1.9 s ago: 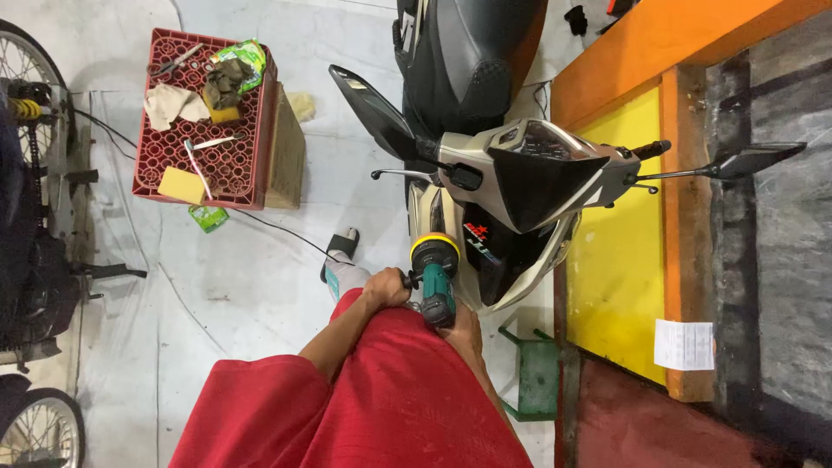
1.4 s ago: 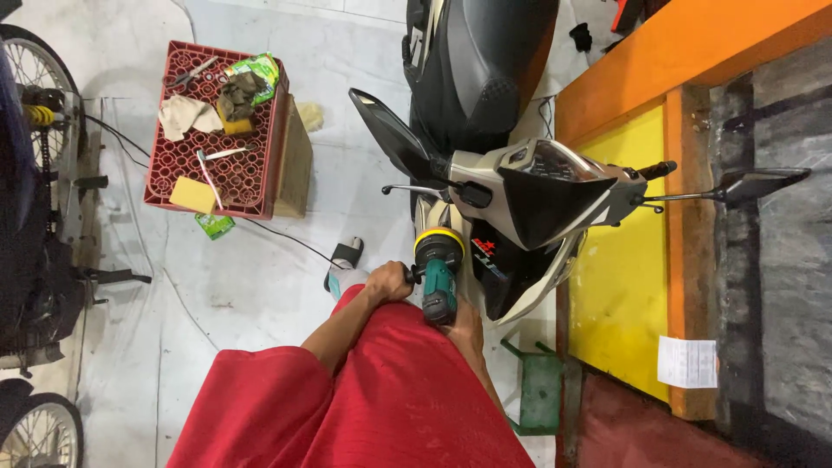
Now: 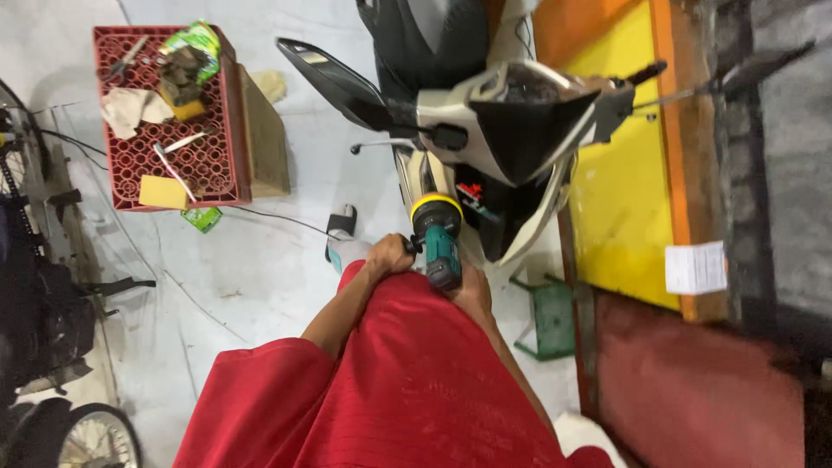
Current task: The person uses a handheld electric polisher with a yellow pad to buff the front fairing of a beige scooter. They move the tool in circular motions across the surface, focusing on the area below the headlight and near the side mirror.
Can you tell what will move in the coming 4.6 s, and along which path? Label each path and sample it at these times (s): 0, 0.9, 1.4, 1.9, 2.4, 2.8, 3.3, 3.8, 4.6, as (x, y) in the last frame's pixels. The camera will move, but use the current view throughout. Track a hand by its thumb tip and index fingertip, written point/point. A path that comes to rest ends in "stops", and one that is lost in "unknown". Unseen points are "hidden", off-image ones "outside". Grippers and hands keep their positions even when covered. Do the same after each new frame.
teal electric polisher with yellow pad: (438, 239) (439, 228) (450, 222) (449, 226) (447, 229) (443, 232) (441, 233) stops
left hand: (413, 251)/(406, 251) (411, 239)/(400, 240) (422, 225)/(414, 219) (421, 224)/(415, 217) (428, 226)/(416, 216) (422, 225)/(413, 215) (422, 227)/(415, 221) (415, 228)/(409, 219) (423, 234)/(411, 226)
right hand: (436, 277)/(448, 263) (438, 265)/(451, 254) (449, 259)/(464, 250) (445, 262)/(459, 260) (437, 260)/(448, 261) (436, 264)/(445, 262) (431, 268)/(444, 260) (433, 267)/(444, 262) (436, 270)/(442, 268)

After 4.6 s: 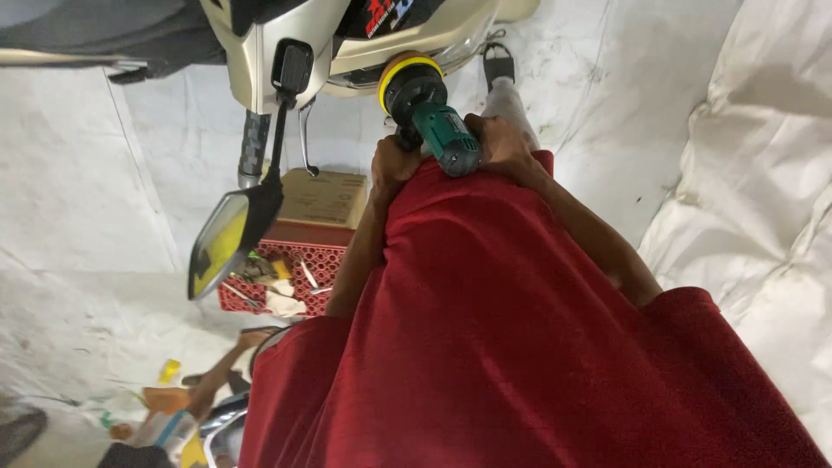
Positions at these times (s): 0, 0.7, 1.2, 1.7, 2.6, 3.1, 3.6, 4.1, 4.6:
teal electric polisher with yellow pad: (430, 117) (418, 107) (412, 98) (408, 105) (435, 110) (440, 112) (448, 115) (435, 119) (449, 111)
left hand: (419, 141)/(411, 149) (417, 132)/(409, 133) (414, 125)/(411, 129) (414, 132)/(416, 137) (446, 135)/(449, 137) (448, 136)/(449, 140) (451, 140)/(448, 148) (440, 143)/(438, 150) (447, 136)/(447, 139)
right hand: (460, 150)/(465, 132) (449, 141)/(455, 121) (448, 121)/(443, 98) (442, 128)/(427, 104) (465, 137)/(460, 115) (462, 152)/(463, 131) (475, 152)/(483, 137) (464, 164)/(473, 133) (470, 157)/(470, 134)

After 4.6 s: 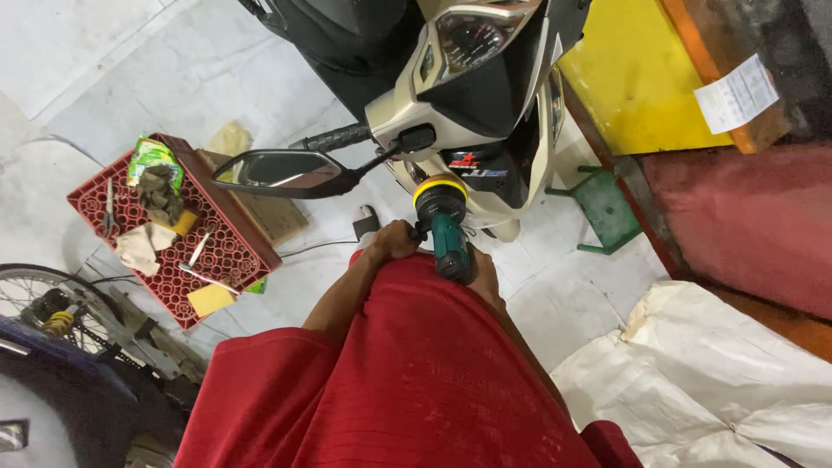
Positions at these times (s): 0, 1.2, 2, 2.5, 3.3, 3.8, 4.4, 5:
teal electric polisher with yellow pad: (446, 227) (442, 232) (438, 231) (434, 228) (436, 228) (443, 233) (442, 236) (428, 234)
left hand: (423, 238)/(417, 240) (419, 250)/(412, 249) (418, 252)/(414, 252) (415, 245)/(412, 249) (415, 243)/(412, 248) (421, 251)/(417, 254) (423, 255)/(418, 257) (409, 253)/(405, 256)

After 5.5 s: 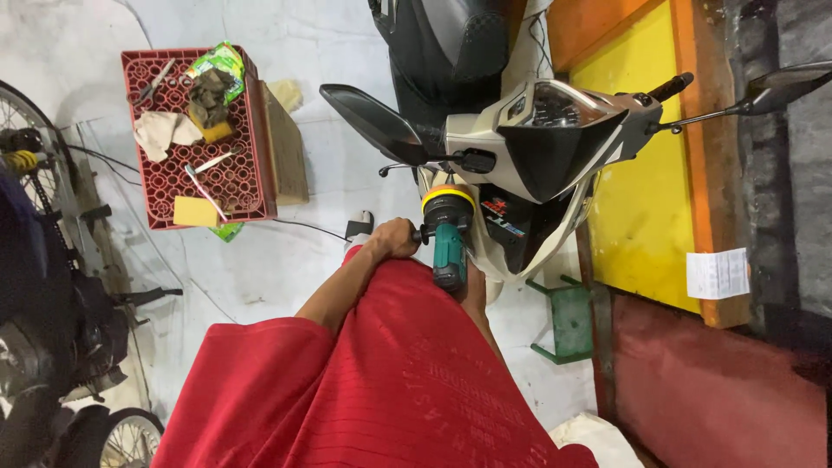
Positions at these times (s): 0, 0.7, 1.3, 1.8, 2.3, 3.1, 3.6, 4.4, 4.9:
teal electric polisher with yellow pad: (447, 237) (447, 239) (453, 247) (449, 249) (453, 240) (463, 255) (459, 256) (454, 245) (459, 242)
left hand: (417, 240)/(408, 242) (418, 245)/(409, 246) (424, 256)/(416, 256) (420, 257)/(412, 257) (423, 245)/(416, 248) (430, 260)/(424, 262) (426, 265)/(420, 264) (423, 253)/(416, 255) (425, 249)/(419, 250)
right hand: (443, 266)/(450, 254) (447, 266)/(451, 257) (448, 279)/(455, 269) (448, 277)/(454, 268) (445, 275)/(453, 264) (462, 286)/(466, 279) (460, 286)/(462, 280) (450, 280)/(456, 272) (452, 279)/(458, 272)

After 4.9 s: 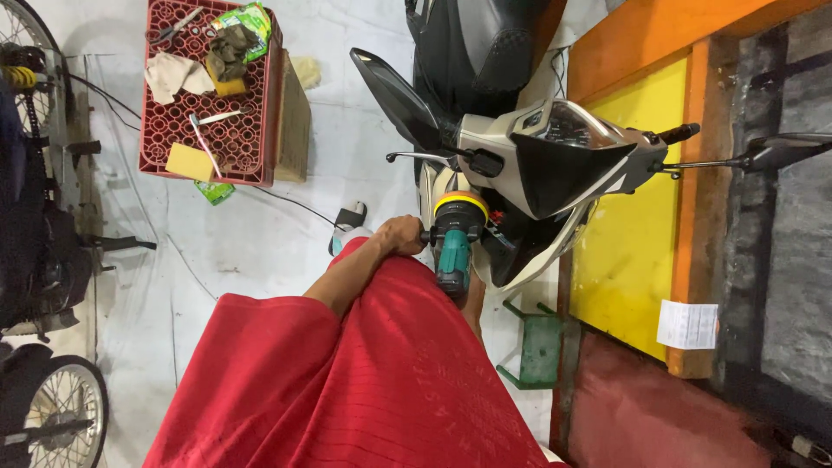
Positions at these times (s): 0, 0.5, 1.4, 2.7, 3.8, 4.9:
teal electric polisher with yellow pad: (456, 242) (456, 252) (447, 261) (457, 244) stops
left hand: (421, 243)/(415, 243) (424, 252)/(415, 253) (414, 265)/(407, 265) (423, 239)/(416, 239) (410, 254)/(406, 253) (417, 241)/(412, 242)
right hand: (444, 275)/(451, 270) (447, 286)/(449, 284) (444, 291)/(443, 289) (441, 270)/(447, 267) (440, 282)/(440, 280) (442, 273)/(446, 269)

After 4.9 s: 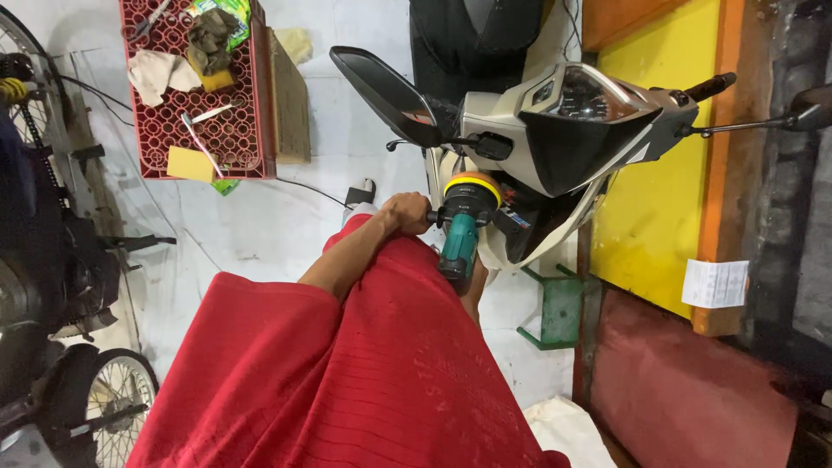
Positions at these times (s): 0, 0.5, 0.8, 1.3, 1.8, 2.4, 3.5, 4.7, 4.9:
left hand: (427, 220)/(423, 221) (425, 228)/(420, 228) (421, 237)/(416, 236) (414, 237)/(410, 236) (418, 232)/(414, 230) (423, 222)/(416, 222) (421, 244)/(415, 243) (420, 232)/(414, 234) (421, 229)/(416, 230)
right hand: (455, 253)/(459, 248) (454, 256)/(453, 255) (452, 264)/(451, 262) (444, 265)/(448, 263) (449, 257)/(448, 254) (448, 255)/(453, 249) (451, 268)/(453, 263) (441, 263)/(449, 254) (447, 261)/(451, 254)

